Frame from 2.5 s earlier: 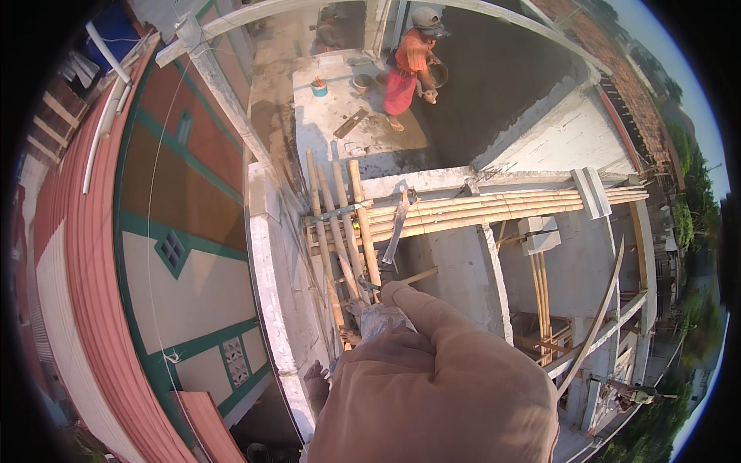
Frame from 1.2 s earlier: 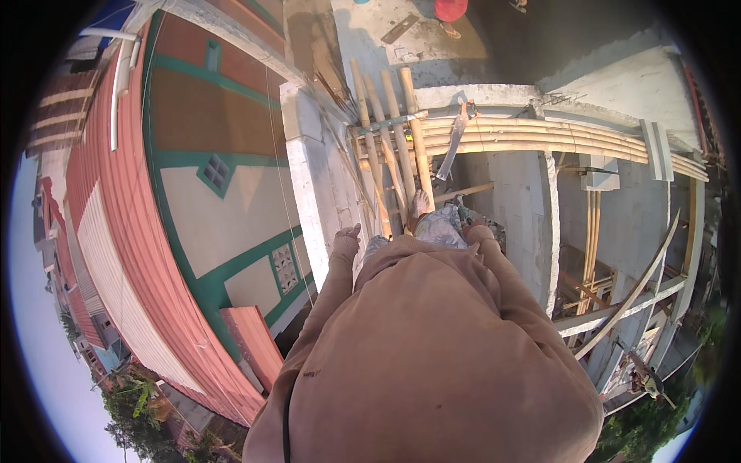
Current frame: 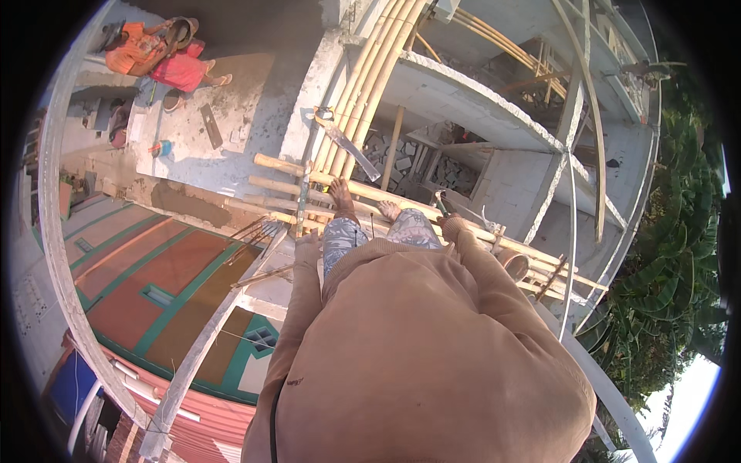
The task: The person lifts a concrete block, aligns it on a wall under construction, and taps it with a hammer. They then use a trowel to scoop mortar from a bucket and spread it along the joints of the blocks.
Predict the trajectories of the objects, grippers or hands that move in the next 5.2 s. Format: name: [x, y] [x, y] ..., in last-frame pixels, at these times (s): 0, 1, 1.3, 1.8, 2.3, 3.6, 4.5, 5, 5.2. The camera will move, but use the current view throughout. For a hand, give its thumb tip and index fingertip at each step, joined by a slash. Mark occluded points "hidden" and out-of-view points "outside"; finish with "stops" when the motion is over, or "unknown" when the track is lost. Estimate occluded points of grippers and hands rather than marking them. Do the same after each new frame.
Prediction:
orange mortar bucket: [513, 266] [513, 266] [513, 266] [513, 266] [513, 266] [513, 266] [513, 260] [456, 164] [393, 117]
green-handled hammer: [442, 205] [425, 257] [420, 244] [432, 244] [416, 248] [434, 267] [420, 274] [436, 225] [395, 191]
left hand: [311, 230]/[316, 234] [326, 166]/[316, 167] [323, 156]/[311, 155] [325, 153]/[311, 150] [334, 157]/[322, 153] [462, 212]/[455, 200] [506, 246]/[503, 242] [432, 141]/[432, 140] [358, 109]/[359, 106]
right hand: [439, 225]/[440, 220] [406, 268]/[403, 264] [404, 254]/[401, 252] [410, 248]/[408, 241] [398, 253]/[395, 248] [423, 265]/[412, 267] [411, 276]/[402, 277] [428, 233]/[423, 240] [392, 202]/[392, 205]

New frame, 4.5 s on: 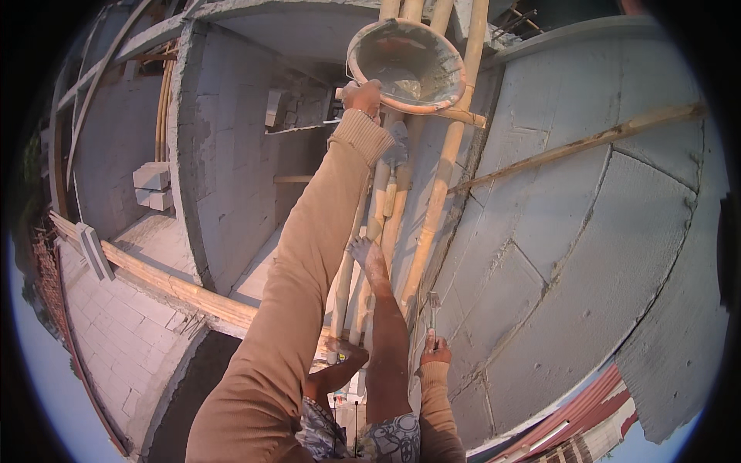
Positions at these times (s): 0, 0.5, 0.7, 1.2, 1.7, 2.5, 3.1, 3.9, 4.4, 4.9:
orange mortar bucket: [405, 67] [230, 335] [231, 389] [292, 427] [290, 406] [257, 352] [180, 461] outside outside outside
wooden-handled trowel: [394, 155] [394, 155] [394, 155] [394, 155] [394, 155] [394, 155] [284, 402] [226, 447] outside outside
green-handled hammer: [433, 315] [345, 290] [315, 329] [308, 350] [312, 334] hidden hidden hidden hidden hidden
left hand: [373, 89]/[369, 92] [227, 355]/[227, 350] [239, 413]/[238, 409] [286, 446]/[287, 440] [284, 427]/[285, 423] [229, 369]/[240, 374] [167, 419]/[185, 438] outside outside outside
right hand: [430, 333]/[430, 344] [364, 292]/[381, 288] [332, 322]/[338, 316] [323, 343]/[322, 339] [330, 320]/[329, 309] [343, 237]/[356, 239] [284, 448]/[273, 427] outside outside outside

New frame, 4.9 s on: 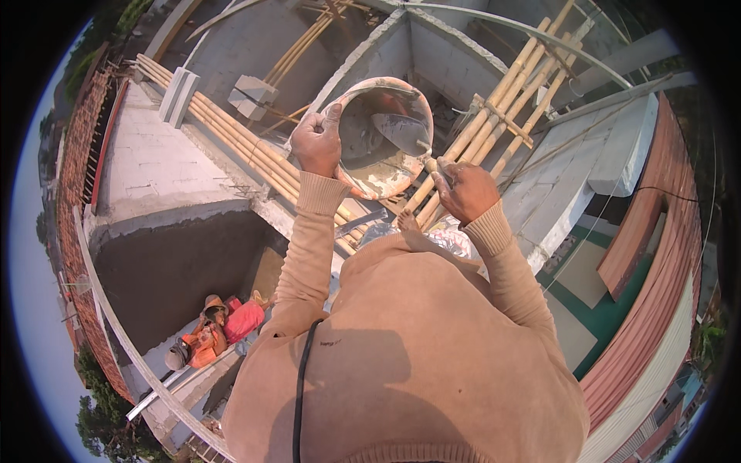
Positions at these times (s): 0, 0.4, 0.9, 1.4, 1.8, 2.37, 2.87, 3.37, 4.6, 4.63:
orange mortar bucket: [377, 138] [385, 149] [390, 145] [390, 150] [380, 153] [371, 150] [378, 147] [396, 165] [481, 160] [481, 160]
wooden-handled trowel: [417, 146] [406, 156] [401, 155] [379, 167] [375, 168] [473, 115] [411, 150] [411, 172] [523, 200] [531, 205]
left hand: [335, 106]/[329, 133] [358, 117]/[341, 144] [364, 118]/[350, 145] [334, 117]/[341, 130] [311, 119]/[328, 132] [298, 123]/[317, 133] [317, 114]/[327, 134] [388, 141]/[360, 156] [441, 111]/[442, 133] [439, 111]/[442, 133]
right hand: [440, 179]/[446, 174] [420, 179]/[431, 182] [419, 176]/[426, 179] [405, 185]/[411, 178] [415, 190]/[416, 180] [496, 162]/[487, 153] [443, 187]/[448, 171] [429, 190]/[437, 189] [538, 259]/[533, 248] [545, 264]/[539, 252]

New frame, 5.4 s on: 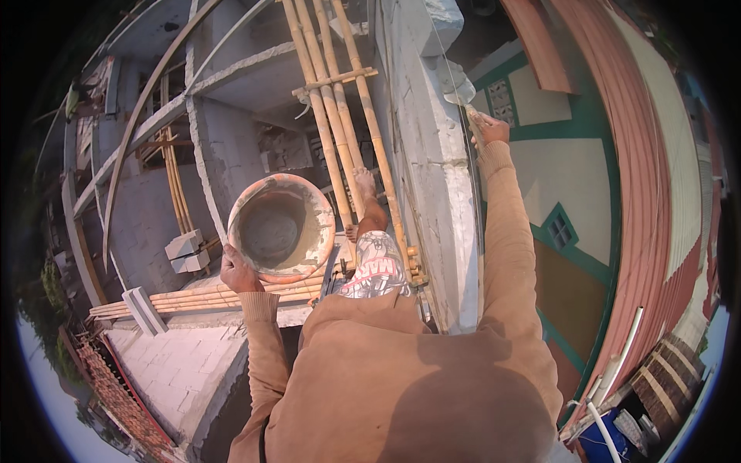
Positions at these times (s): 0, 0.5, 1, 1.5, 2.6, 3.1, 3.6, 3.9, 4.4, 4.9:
orange mortar bucket: [281, 228] [288, 232] [295, 232] [292, 238] [297, 238] [302, 235] [310, 232] [318, 224] [322, 223] [305, 224]
wooden-handled trowel: [462, 100] [464, 125] [460, 106] [467, 143] [466, 168] [464, 172] [460, 157] [453, 106] [448, 89] [482, 141]
left hand: [226, 246]/[244, 255] [232, 246]/[249, 245] [238, 242]/[255, 247] [238, 250]/[256, 256] [243, 249]/[260, 264] [248, 242]/[264, 256] [255, 233]/[270, 249] [265, 221]/[275, 240] [268, 220]/[275, 242] [252, 219]/[265, 235]
right hand: [472, 114]/[475, 114] [475, 144]/[479, 141] [465, 121]/[474, 119] [468, 167]/[480, 161] [468, 197]/[479, 192] [459, 205]/[470, 195] [455, 185]/[466, 178] [451, 133]/[460, 131] [444, 112]/[454, 110] [469, 209]/[482, 184]

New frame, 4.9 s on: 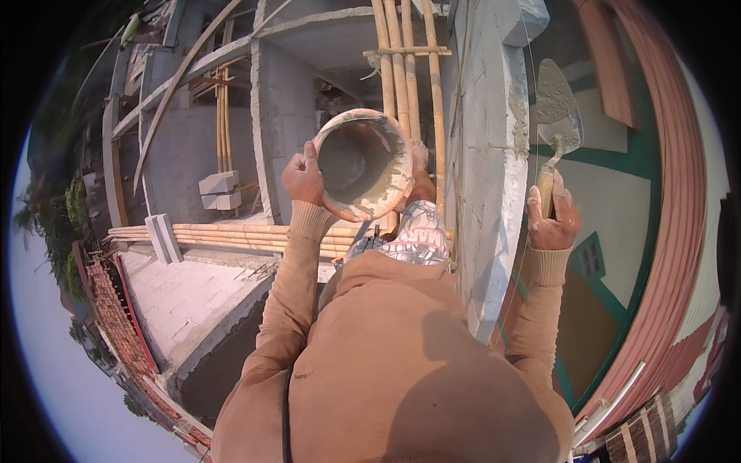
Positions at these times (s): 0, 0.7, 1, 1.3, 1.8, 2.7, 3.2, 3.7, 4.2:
orange mortar bucket: [361, 164] [342, 151] [349, 148] [361, 156] [374, 165] [370, 167] [369, 167] [371, 168] [387, 165]
wooden-handled trowel: [556, 127] [352, 160] [350, 162] [403, 180] [558, 230] [529, 179] [527, 178] [521, 199] [563, 190]
left hand: [309, 145]/[318, 165] [302, 132]/[295, 155] [286, 135]/[287, 159] [289, 138]/[304, 156] [308, 136]/[323, 146] [303, 141]/[318, 147] [305, 140]/[320, 147] [305, 143]/[321, 148] [328, 128]/[339, 145]
right hand: [531, 188]/[548, 168] [376, 184]/[380, 174] [391, 189]/[387, 174] [453, 236]/[447, 207] [551, 275]/[555, 258] [517, 208]/[527, 202] [515, 203]/[525, 199] [510, 223]/[519, 218] [537, 224]/[552, 217]

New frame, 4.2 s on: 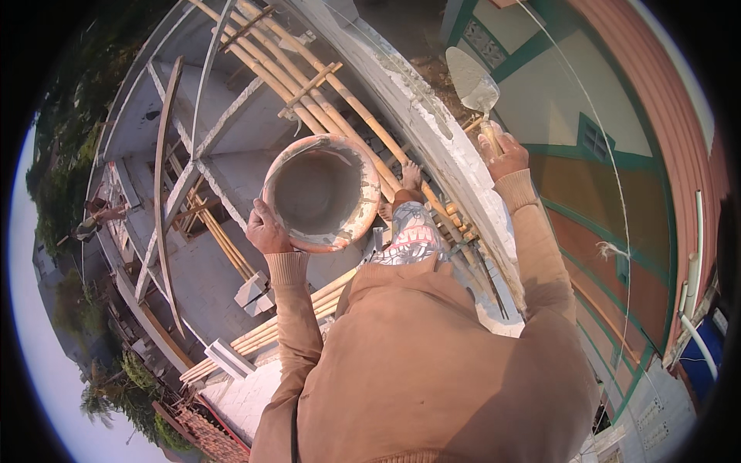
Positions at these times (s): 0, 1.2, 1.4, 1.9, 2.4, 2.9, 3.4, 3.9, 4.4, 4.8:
orange mortar bucket: [321, 193] [321, 181] [321, 168] [322, 191] [324, 193] [326, 198] [319, 202] stops
wooden-handled trowel: [478, 95] [321, 196] [326, 186] [503, 148] [486, 161] [468, 136] [430, 83] [398, 54] [390, 36] [432, 87]
left hand: [257, 199]/[277, 205] [247, 193]/[265, 206] [237, 190]/[263, 199] [255, 199]/[274, 198] [258, 200]/[279, 208] [263, 209]/[278, 210] [258, 218]/[277, 224] [261, 221]/[280, 234] [259, 226]/[278, 236] [263, 223]/[282, 231]
right hand: [482, 142]/[491, 125] [361, 210]/[364, 212] [378, 208]/[370, 202] [524, 195]/[522, 180] [497, 190]/[505, 183] [477, 163]/[483, 149] [439, 107]/[446, 100] [410, 72]/[418, 66] [399, 56]/[409, 51] [443, 116]/[450, 105]

